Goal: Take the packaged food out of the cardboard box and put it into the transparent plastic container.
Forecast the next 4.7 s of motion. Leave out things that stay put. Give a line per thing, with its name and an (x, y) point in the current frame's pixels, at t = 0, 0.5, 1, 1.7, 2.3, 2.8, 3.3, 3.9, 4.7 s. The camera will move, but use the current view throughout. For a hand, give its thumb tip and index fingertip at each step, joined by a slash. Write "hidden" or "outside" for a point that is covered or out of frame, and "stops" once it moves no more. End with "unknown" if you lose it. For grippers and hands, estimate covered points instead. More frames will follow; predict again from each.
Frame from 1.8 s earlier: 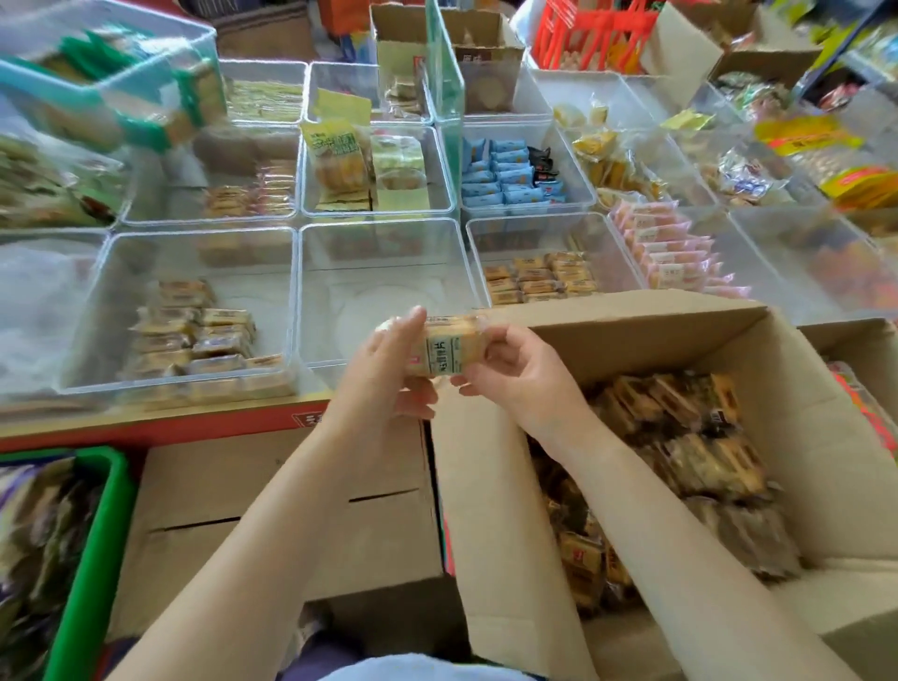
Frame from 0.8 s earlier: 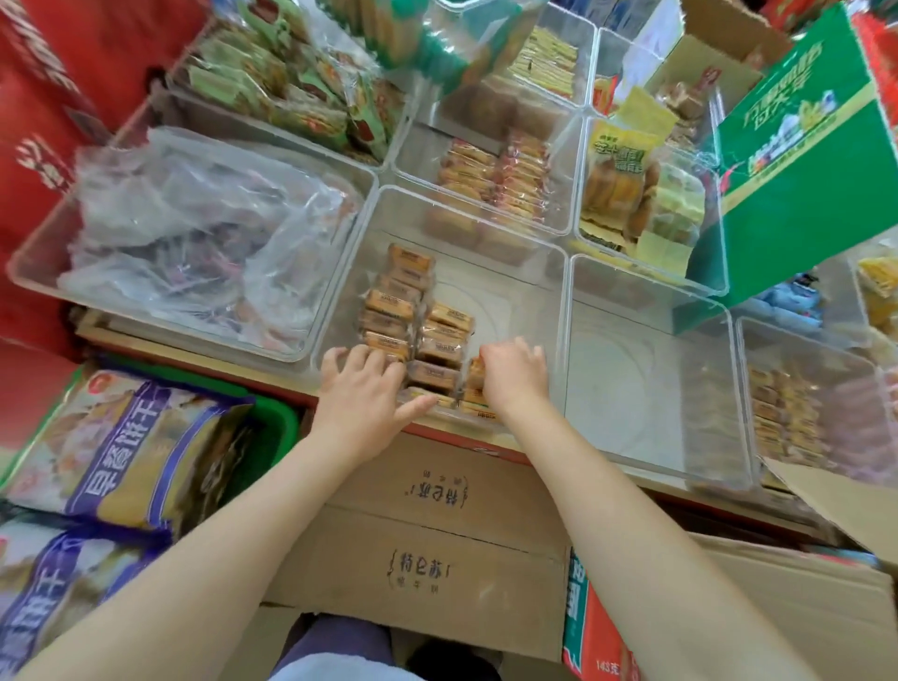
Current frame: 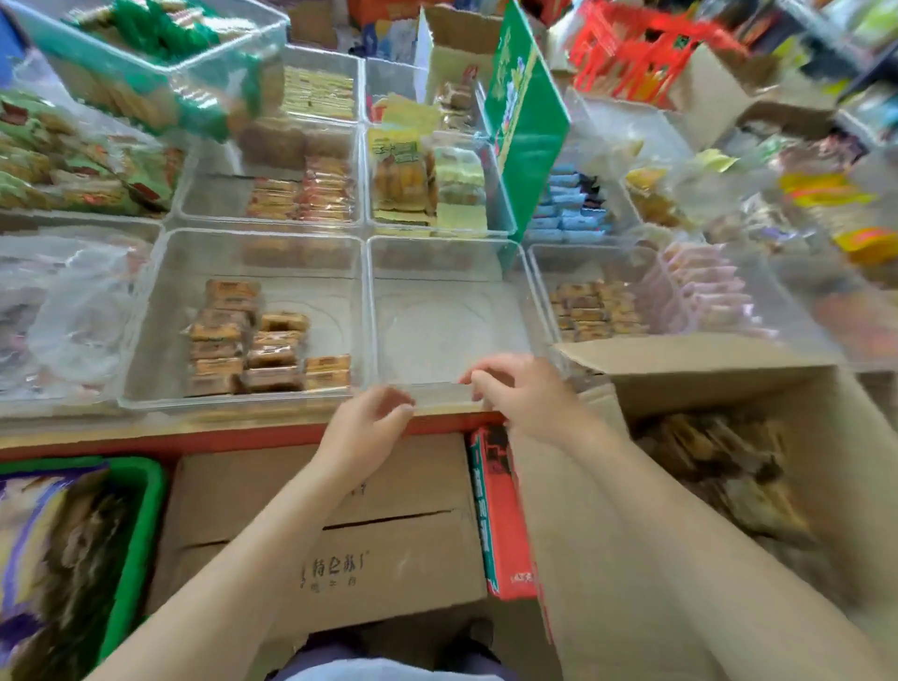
wrapped golden cake: hidden hidden hidden (645, 415) (357, 341) (319, 355) (328, 351) stops
large open cardboard box: (716, 491) (716, 532) (714, 518) (692, 475) (692, 475) (692, 475) (692, 475) (692, 475) (686, 516)
left hand: (413, 407)/(419, 405) (661, 496)/(638, 421) (676, 496)/(644, 427) (640, 376)/(640, 371) (264, 358)/(248, 355) (259, 383)/(250, 374) (254, 381)/(248, 372) (267, 385)/(249, 355) (669, 516)/(616, 419)
right hand: (481, 372)/(466, 384) (686, 471)/(675, 478) (647, 486)/(647, 479) (667, 405)/(647, 391) (355, 351)/(356, 330) (326, 344)/(323, 337) (343, 341)/(323, 337) (366, 346)/(381, 362) (685, 512)/(673, 481)

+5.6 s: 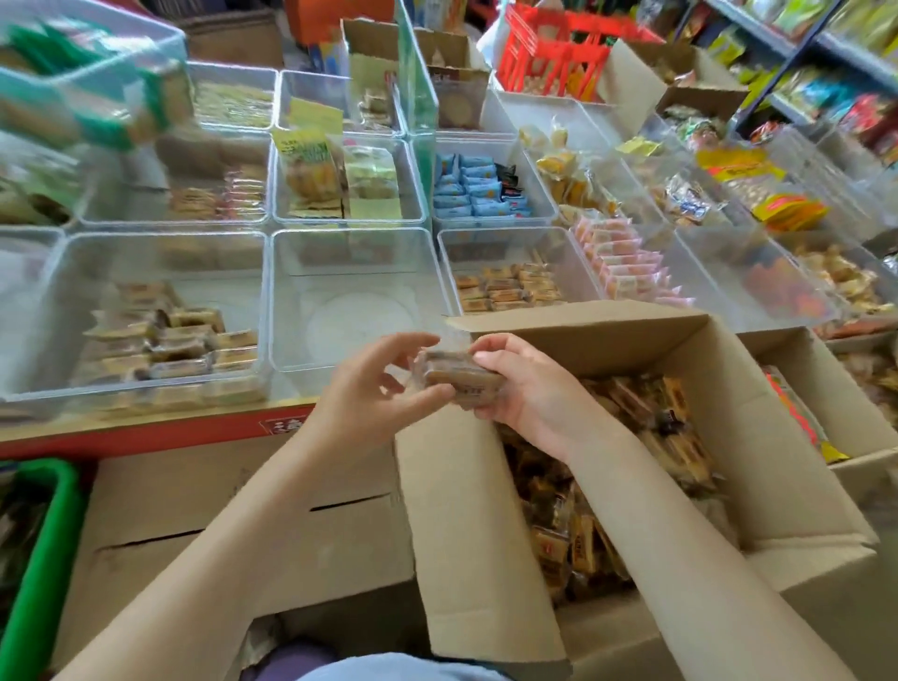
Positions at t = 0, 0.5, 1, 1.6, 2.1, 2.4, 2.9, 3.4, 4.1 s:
wrapped brown cake: (460, 376) (181, 348) (215, 319) (224, 334) (231, 326) stops
wrapped golden cake: hidden hidden hidden hidden hidden hidden hidden (577, 401) (344, 301)
large open cardboard box: (617, 477) (617, 477) (617, 477) (617, 477) (617, 477) (610, 465) (613, 463) (622, 464) (573, 440)
left hand: (446, 386)/(442, 345) (161, 330)/(161, 338) (115, 370)/(124, 374) (110, 371)/(123, 382) (247, 388)/(254, 371) (483, 411)/(461, 367) (508, 418)/(466, 358) (502, 417)/(461, 355) (338, 303)/(337, 309)
right hand: (476, 351)/(464, 349) (169, 362)/(168, 336) (224, 306)/(218, 299) (223, 333)/(226, 324) (324, 318)/(323, 328) (563, 362)/(553, 367) (600, 411)/(583, 376) (595, 409)/(578, 378) (377, 276)/(362, 322)

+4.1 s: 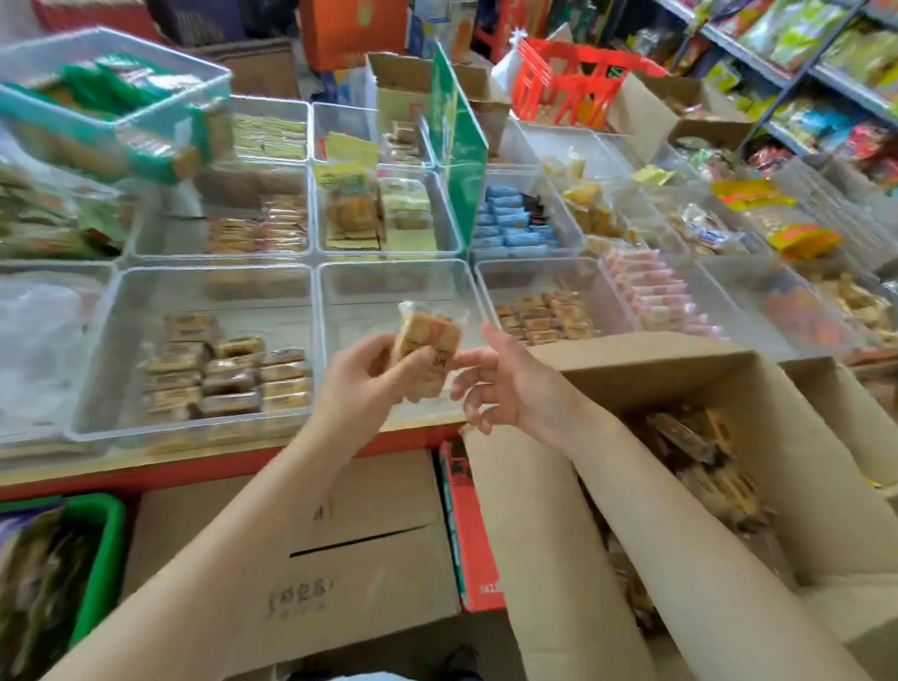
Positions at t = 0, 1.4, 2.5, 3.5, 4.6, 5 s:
wrapped golden cake: (427, 348) (263, 346) (272, 343) stops
wrapped brown cake: hidden hidden hidden hidden (550, 457) (584, 393)
large open cardboard box: (673, 491) (673, 491) (673, 491) (681, 518) (661, 507) (640, 471)
left hand: (426, 352)/(422, 357) (136, 390)/(140, 385) (626, 458)/(618, 452) (632, 459)/(623, 404) (581, 472)/(525, 402) (606, 440)/(561, 337)
right hand: (466, 327)/(441, 368) (276, 342)/(274, 337) (642, 446)/(623, 446) (686, 392)/(659, 408) (541, 462)/(538, 466) (576, 371)/(552, 383)

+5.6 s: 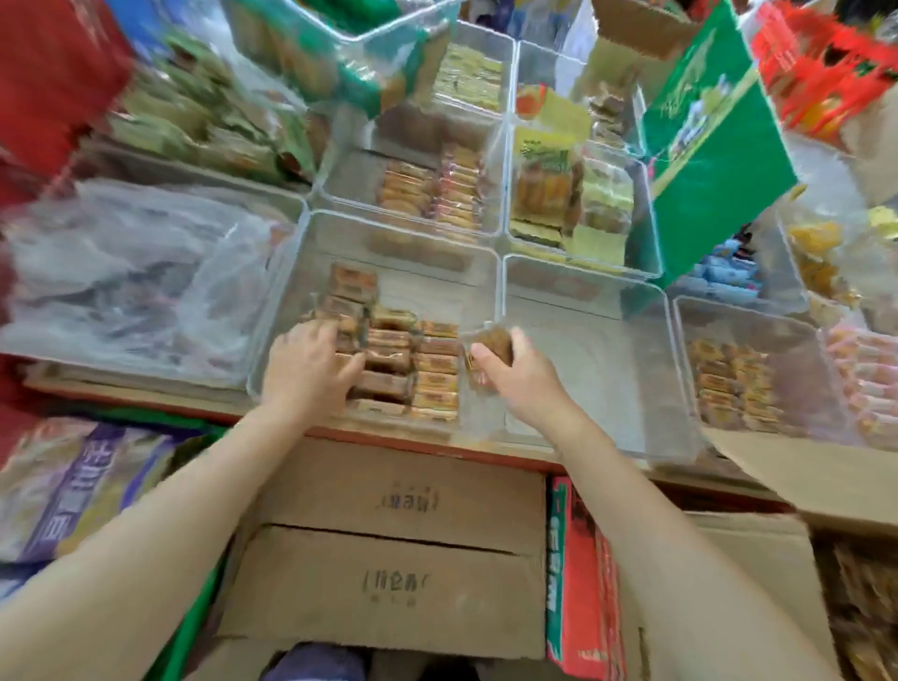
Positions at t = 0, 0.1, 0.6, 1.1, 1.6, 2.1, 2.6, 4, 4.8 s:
wrapped brown cake: (487, 355) (461, 322) (391, 303) (372, 315) (388, 316) stops
wrapped golden cake: hidden hidden hidden hidden hidden hidden (813, 580) (570, 407) (403, 289)
large open cardboard box: (800, 562) (800, 562) (800, 562) (800, 562) (800, 562) (800, 562) (816, 661) outside outside
left hand: (359, 351)/(333, 335) (341, 358)/(322, 353) (328, 364)/(316, 363) (325, 362)/(315, 369) (324, 359)/(314, 368) (629, 535)/(620, 519) (841, 678)/(783, 556) (439, 381)/(431, 389) (340, 355)/(323, 355)
right hand: (475, 341)/(485, 345) (451, 322)/(463, 316) (377, 302)/(391, 301) (364, 323)/(386, 311) (372, 370)/(379, 337) (778, 509)/(741, 500) (856, 602)/(831, 570) (597, 419)/(591, 407) (393, 292)/(398, 282)

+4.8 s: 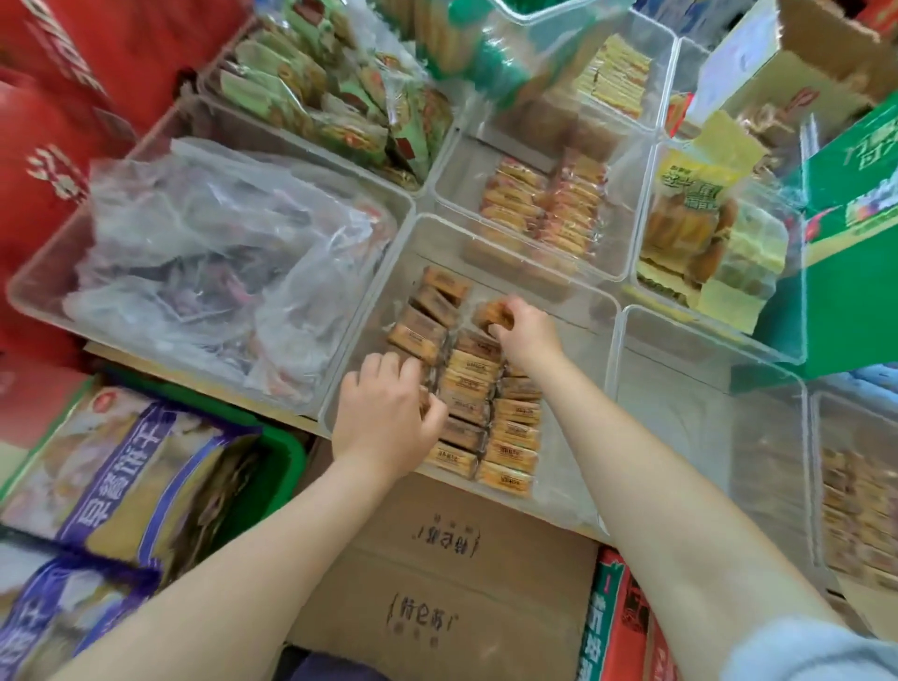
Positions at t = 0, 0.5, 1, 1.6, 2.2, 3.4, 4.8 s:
wrapped golden cake: (495, 315) (470, 328) (485, 324) stops
wrapped golden cake: hidden hidden hidden hidden outside (542, 342) (492, 309)
left hand: (427, 397)/(405, 387) (425, 398)/(404, 396) (597, 551)/(575, 516) outside outside (397, 381)/(385, 389) (437, 413)/(430, 411)
right hand: (489, 321)/(494, 308) (464, 350)/(474, 312) (751, 573)/(724, 587) outside outside (536, 354)/(539, 325) (524, 421)/(503, 420)

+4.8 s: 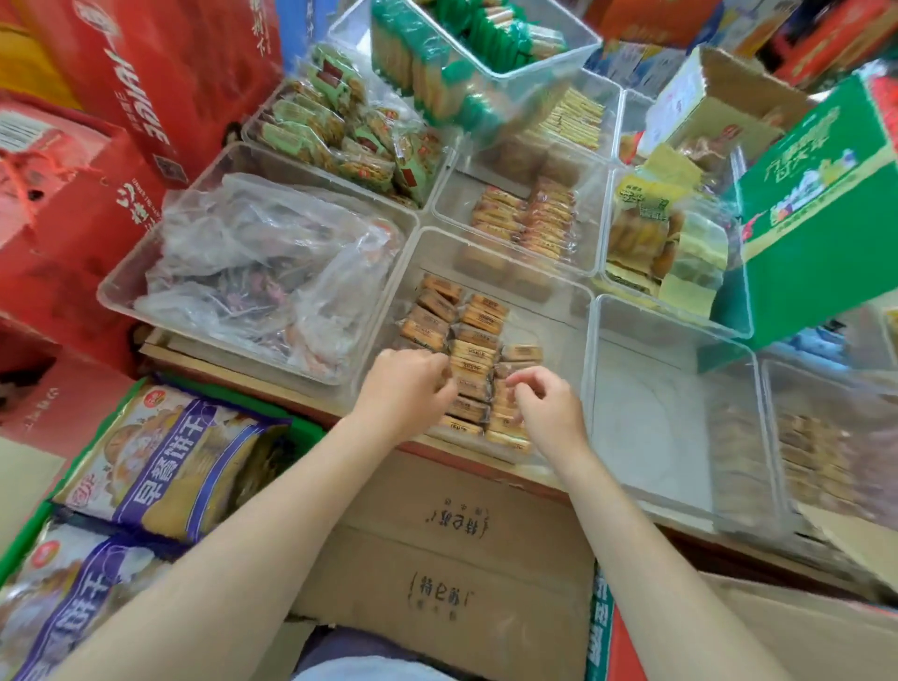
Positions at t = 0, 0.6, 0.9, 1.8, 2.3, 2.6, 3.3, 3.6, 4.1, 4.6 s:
wrapped brown cake: hidden hidden hidden outside (609, 434) (564, 319) (521, 341) (523, 344) (530, 348) (530, 348)
large open cardboard box: (821, 611) outside outside outside outside outside outside outside outside outside
left hand: (455, 379)/(448, 382) outside outside outside (467, 376)/(448, 354) (451, 381)/(427, 370) (452, 384)/(426, 374) (451, 379)/(425, 370) (509, 404)/(494, 390) outside/(880, 638)
right hand: (526, 384)/(510, 384) outside outside outside (611, 428)/(616, 421) (557, 328)/(569, 311) (511, 341)/(526, 334) (511, 349)/(529, 328) (621, 474)/(594, 466) outside

